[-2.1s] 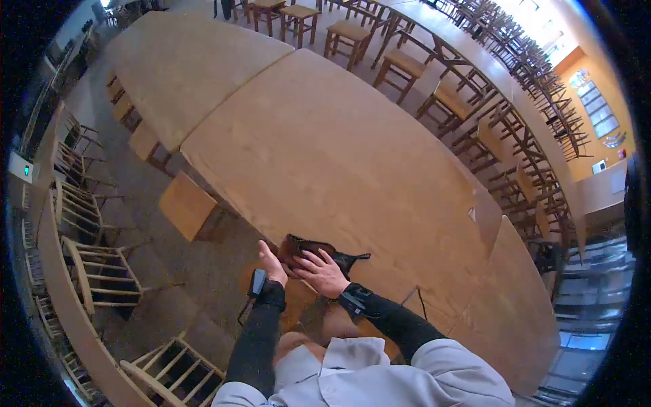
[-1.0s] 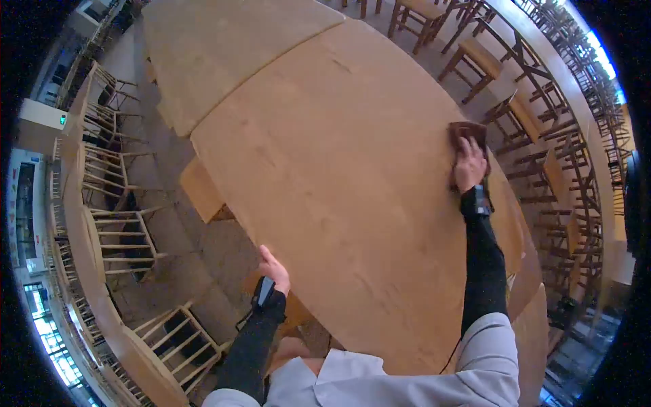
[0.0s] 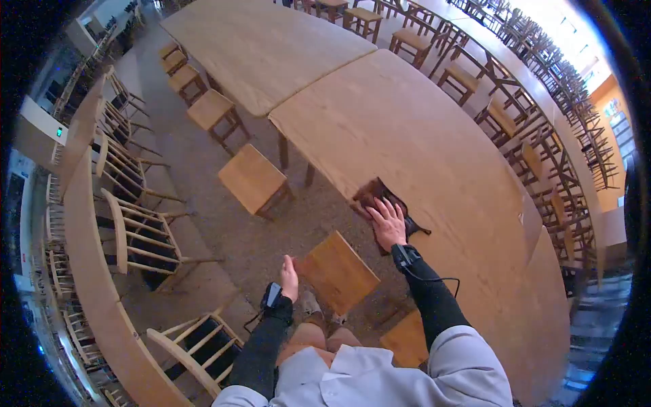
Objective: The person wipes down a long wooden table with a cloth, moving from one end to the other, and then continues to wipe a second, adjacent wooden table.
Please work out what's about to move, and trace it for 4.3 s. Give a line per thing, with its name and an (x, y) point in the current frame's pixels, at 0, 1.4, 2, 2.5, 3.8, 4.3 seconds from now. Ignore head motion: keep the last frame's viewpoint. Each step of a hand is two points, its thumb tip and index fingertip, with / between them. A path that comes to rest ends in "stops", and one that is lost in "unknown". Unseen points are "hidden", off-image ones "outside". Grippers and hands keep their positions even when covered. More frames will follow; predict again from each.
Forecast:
brown cleaning cloth: (382, 209) (359, 179) (421, 142) (459, 114) (373, 143) (433, 94)
left hand: (285, 256)/(294, 257) (294, 140)/(289, 128) (309, 135)/(309, 118) (306, 131)/(306, 116) (287, 113)/(283, 100) (282, 112)/(281, 97)
right hand: (374, 222)/(370, 207) (345, 187)/(346, 173) (407, 148)/(410, 137) (452, 113)/(455, 104) (362, 154)/(362, 140) (426, 96)/(427, 87)

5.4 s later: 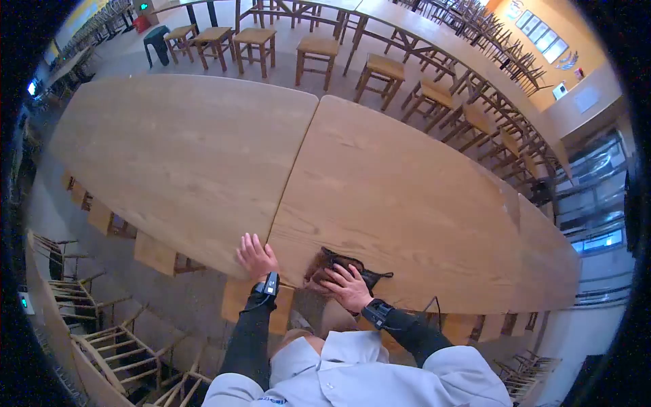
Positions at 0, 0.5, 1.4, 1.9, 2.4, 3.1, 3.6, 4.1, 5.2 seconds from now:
brown cleaning cloth: (338, 274) (354, 158) (317, 145) (287, 261) (408, 280) (324, 293) (262, 282) (246, 226) (285, 118)
left hand: (266, 245)/(253, 234) (266, 248)/(254, 235) (266, 249)/(254, 237) (257, 287)/(249, 277) (259, 296)/(250, 289) (300, 290)/(308, 286) (232, 292)/(236, 286) (213, 262)/(219, 265) (201, 244)/(203, 256)
right hand: (334, 293)/(323, 282) (348, 172)/(342, 162) (308, 159)/(303, 146) (285, 282)/(272, 272) (394, 289)/(396, 277) (341, 290)/(331, 279) (288, 262)/(282, 248) (230, 236)/(231, 216) (274, 127)/(274, 111)

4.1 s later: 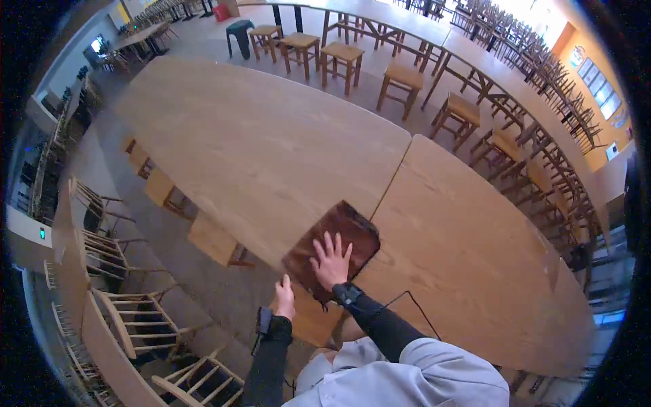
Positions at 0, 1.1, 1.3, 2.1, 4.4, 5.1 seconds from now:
brown cleaning cloth: (332, 251) (383, 154) (352, 200) (325, 261) (383, 140) (285, 185)
left hand: (286, 275)/(288, 278) (277, 255)/(273, 266) (277, 250)/(275, 260) (244, 309)/(247, 311) (178, 201)/(180, 213) (193, 205)/(191, 211)
right hand: (313, 258)/(319, 239) (371, 159)/(373, 143) (339, 208)/(340, 189) (309, 274)/(311, 255) (376, 130)/(385, 121) (270, 191)/(275, 175)

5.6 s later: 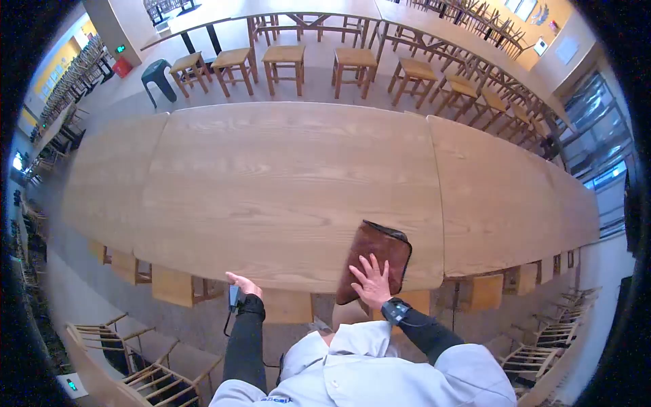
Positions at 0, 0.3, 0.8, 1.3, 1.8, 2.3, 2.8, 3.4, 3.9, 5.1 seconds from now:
brown cleaning cloth: (374, 261) (359, 199) (359, 119) (331, 167) (319, 263) (315, 162) (326, 117) (273, 234) (266, 260) (266, 155)
left hand: (224, 278)/(233, 278) (229, 283)/(238, 288) (224, 281)/(233, 290) (224, 278)/(237, 284) (226, 272)/(238, 277) (208, 275)/(221, 281) (205, 272)/(215, 277) (207, 271)/(223, 275) (190, 266)/(204, 271) (189, 265)/(199, 273)
right hand: (352, 286)/(352, 267) (341, 217)/(337, 199) (344, 114)/(345, 101) (315, 179)/(312, 163) (312, 296)/(299, 280) (303, 177)/(297, 163) (313, 110)/(313, 99) (265, 258)/(255, 241) (264, 290)/(249, 277) (254, 165)/(249, 152)

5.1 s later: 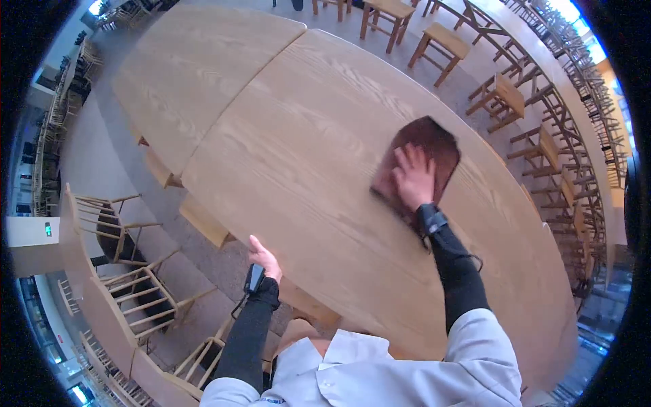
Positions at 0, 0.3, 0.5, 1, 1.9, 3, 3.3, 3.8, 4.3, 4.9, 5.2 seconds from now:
brown cleaning cloth: (416, 171) (319, 258) (325, 273) (367, 299) (356, 287) (325, 200) (390, 129) (418, 111) (283, 187) (286, 159) (347, 86)
left hand: (251, 235)/(256, 242) (251, 236)/(258, 240) (242, 242)/(258, 247) (217, 303)/(227, 308) (181, 237)/(186, 246) (201, 198)/(195, 188) (193, 188)/(188, 193) (178, 183)/(185, 193) (181, 165)/(192, 183) (188, 169)/(193, 180) (184, 172)/(193, 181)
right hand: (396, 172)/(399, 151) (296, 275)/(293, 254) (304, 297)/(298, 278) (349, 312)/(347, 296) (328, 278)/(345, 267) (296, 199)/(306, 181) (366, 127)/(377, 111) (407, 93)/(418, 83) (258, 195)/(266, 175) (263, 168)/(269, 148) (326, 92)/(332, 76)

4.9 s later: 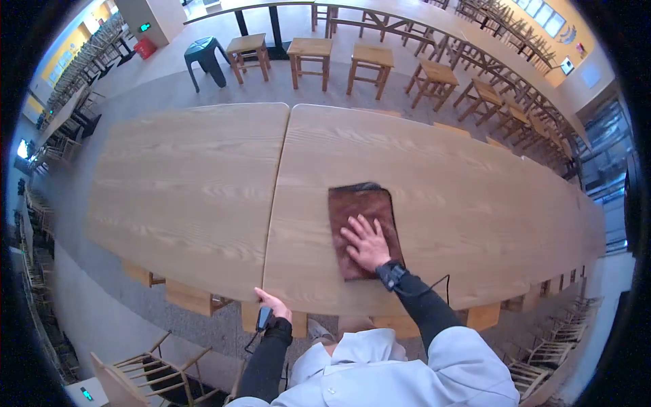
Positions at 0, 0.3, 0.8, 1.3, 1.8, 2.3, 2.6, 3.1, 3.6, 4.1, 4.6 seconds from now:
brown cleaning cloth: (364, 231) (366, 149) (367, 129) (329, 260) (319, 231) (322, 118) (321, 115) (280, 214) (270, 280) (236, 272) (240, 266)
left hand: (256, 287)/(259, 294) (254, 292)/(261, 295) (253, 294)/(264, 293) (256, 288)/(266, 290) (261, 288)/(268, 294) (258, 298)/(265, 299) (258, 298)/(267, 301) (259, 290)/(265, 290) (257, 343)/(273, 341) (225, 353)/(240, 351) (169, 285)/(177, 287)
right hand: (348, 248)/(344, 230) (352, 161)/(349, 145) (351, 127)/(352, 113) (314, 281)/(308, 263) (311, 255)/(300, 239) (309, 122)/(308, 108) (303, 109)/(306, 98) (264, 237)/(259, 218) (266, 308)/(253, 293) (227, 298)/(215, 282) (224, 279)/(223, 259)

